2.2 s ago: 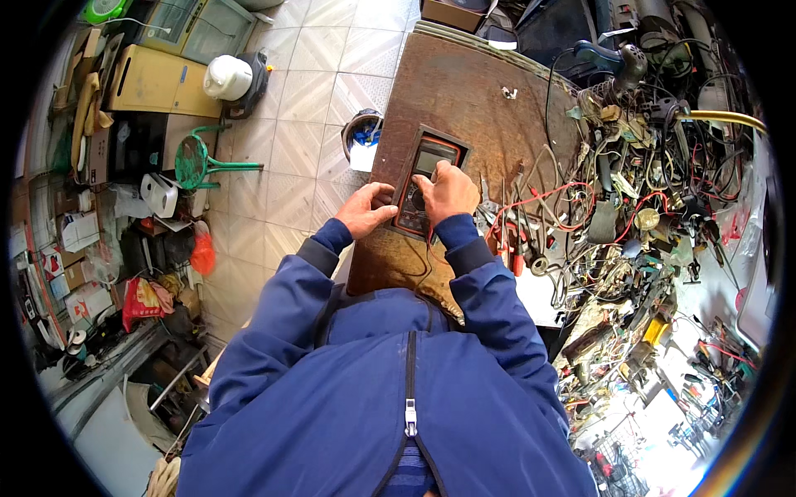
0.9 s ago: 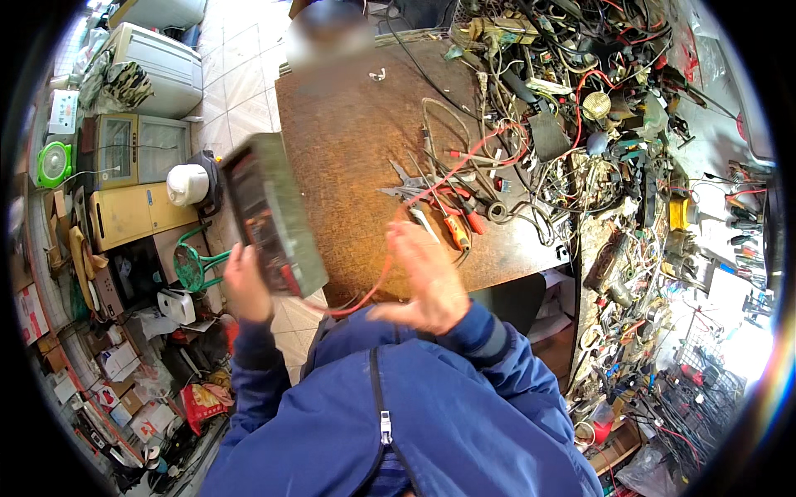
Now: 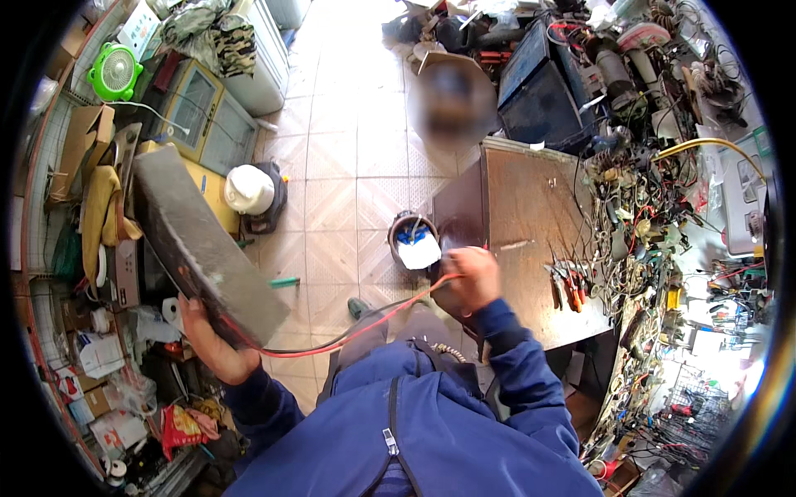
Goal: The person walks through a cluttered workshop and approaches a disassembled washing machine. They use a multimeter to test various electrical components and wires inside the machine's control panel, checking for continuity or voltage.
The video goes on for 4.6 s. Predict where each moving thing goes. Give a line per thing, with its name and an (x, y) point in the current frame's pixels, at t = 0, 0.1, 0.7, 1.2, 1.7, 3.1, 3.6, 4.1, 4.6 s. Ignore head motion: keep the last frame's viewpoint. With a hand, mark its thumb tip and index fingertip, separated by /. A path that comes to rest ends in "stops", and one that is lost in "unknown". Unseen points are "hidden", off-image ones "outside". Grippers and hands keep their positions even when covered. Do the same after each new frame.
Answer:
red and black multimeter in a dark tray: (205, 248) (209, 231) (186, 86) (208, 8) outside outside outside outside outside
pair of red and black test probes: (468, 265) (505, 259) (462, 156) (428, 67) (417, 27) outside outside outside outside
left hand: (199, 308)/(191, 280) (188, 278)/(191, 251) (167, 92)/(175, 84) (199, 8)/(200, 8) outside outside outside outside outside
right hand: (451, 267)/(451, 260) (492, 251)/(491, 246) (453, 138)/(456, 141) (413, 52)/(418, 55) (411, 16)/(411, 17) outside outside outside outside

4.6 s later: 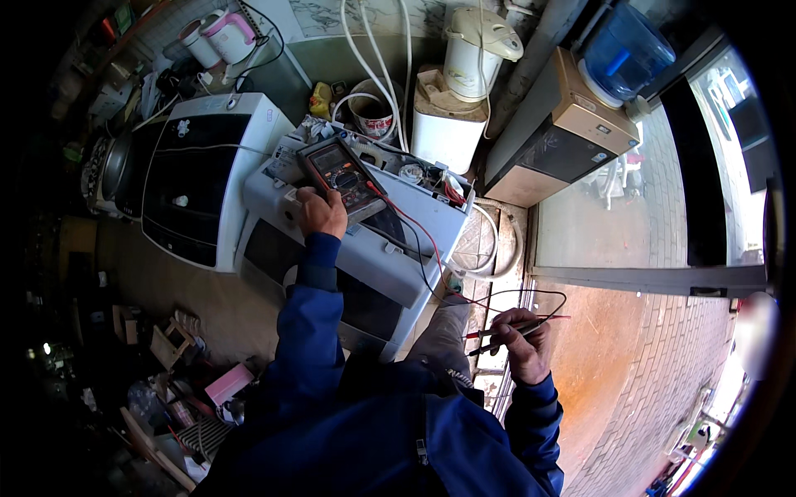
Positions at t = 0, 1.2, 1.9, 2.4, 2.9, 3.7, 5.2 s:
red and black multimeter in a dark tray: (343, 180) (359, 198) (352, 188) stops
pair of red and black test probes: (507, 333) (515, 232) (480, 218) (484, 231) (541, 240) (503, 190) (443, 183)
small round water level sensor: (412, 173) (412, 173) (412, 173) (412, 173) (408, 178) (417, 188) (411, 185)
left hand: (330, 188)/(311, 191) (364, 226)/(354, 247) (475, 242)/(466, 227) (460, 239)/(466, 248) (403, 186)/(399, 175) (421, 198)/(409, 182) (412, 195)/(409, 175)
right hand: (503, 325)/(498, 323) (509, 220)/(499, 227) (473, 208)/(468, 218) (477, 222)/(470, 229) (532, 237)/(528, 249) (501, 186)/(496, 194) (441, 175)/(438, 186)

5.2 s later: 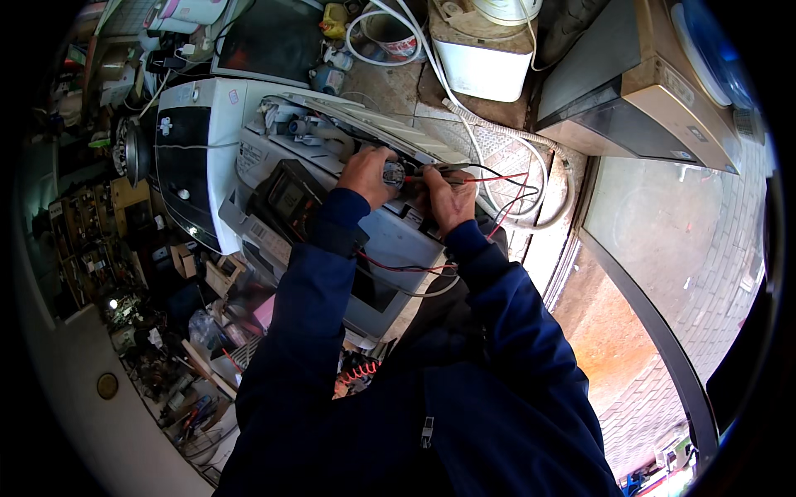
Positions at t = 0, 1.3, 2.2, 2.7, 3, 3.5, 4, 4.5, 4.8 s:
small round water level sensor: (393, 174) (403, 170) (413, 164) (414, 165) (413, 164) (414, 163) (408, 167) stops
right hand: (427, 168)/(422, 183) (428, 159)/(426, 172) (434, 161)/(430, 167) (435, 161)/(431, 169) (436, 162)/(434, 170) (432, 160)/(428, 168) (431, 160)/(430, 173) stops

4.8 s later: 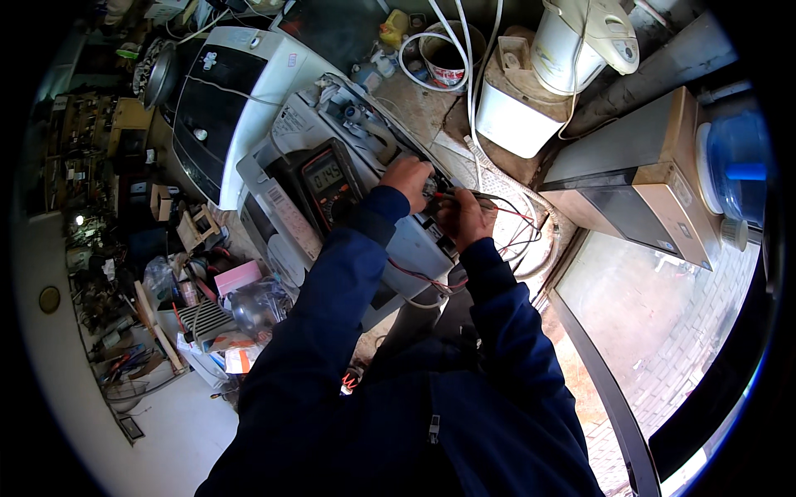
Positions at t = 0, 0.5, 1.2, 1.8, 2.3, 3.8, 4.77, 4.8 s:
pair of red and black test probes: (455, 196) (456, 196) (454, 200) (500, 211) (486, 209) (454, 198) stops
right hand: (459, 189)/(452, 199) (459, 189)/(453, 198) (458, 191)/(451, 197) (502, 205)/(492, 206) (494, 203)/(481, 205) (457, 185)/(447, 200) (461, 184)/(453, 192) (461, 184)/(452, 192)

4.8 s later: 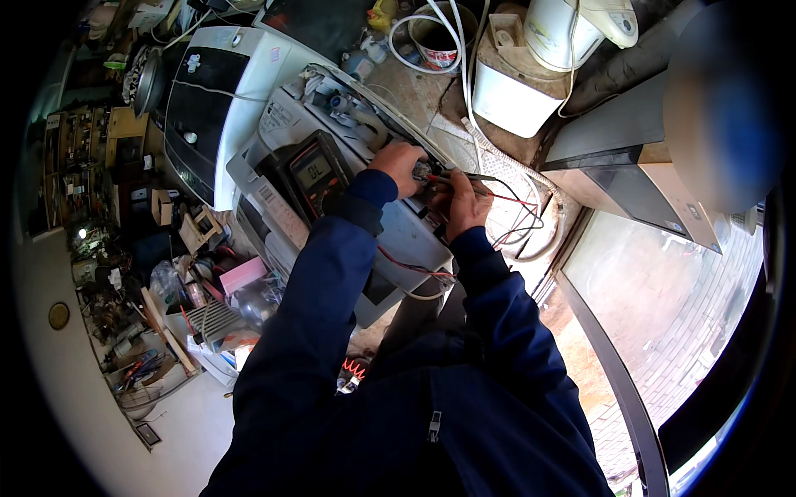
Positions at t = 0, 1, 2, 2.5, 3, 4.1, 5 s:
pair of red and black test probes: (449, 179) (456, 179) (451, 179) (452, 179) (452, 177) (475, 181) (459, 177)

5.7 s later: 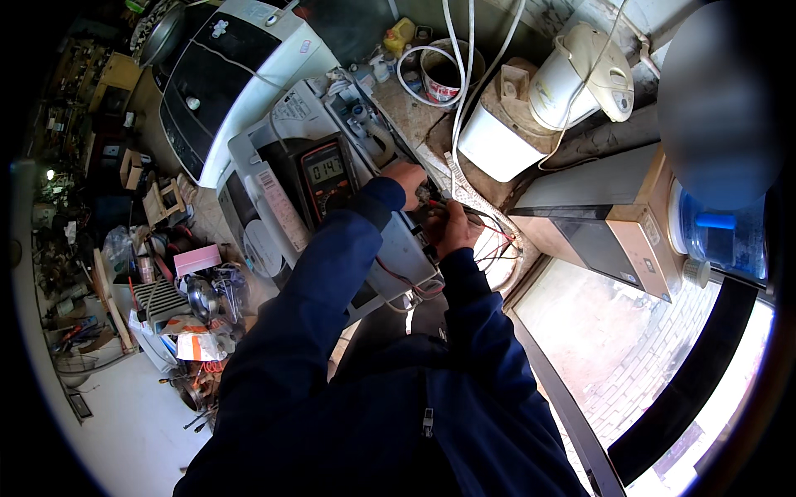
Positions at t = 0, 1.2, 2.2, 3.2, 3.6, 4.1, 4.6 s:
pair of red and black test probes: (448, 207) (447, 203) (448, 203) (449, 207) (449, 207) (481, 276) (420, 305)
small round water level sensor: (424, 194) (424, 191) (428, 191) (425, 192) (417, 193) (404, 190) (397, 187)
left hand: (414, 204)/(420, 180) (415, 205)/(419, 181) (415, 206)/(420, 182) (416, 206)/(420, 181) (410, 204)/(415, 181) (397, 203)/(407, 179) (392, 200)/(402, 172)
right hand: (448, 201)/(443, 206) (450, 198)/(447, 202) (452, 197)/(448, 203) (450, 198)/(446, 203) (455, 200)/(447, 207) (490, 275)/(480, 269) (425, 301)/(419, 299)

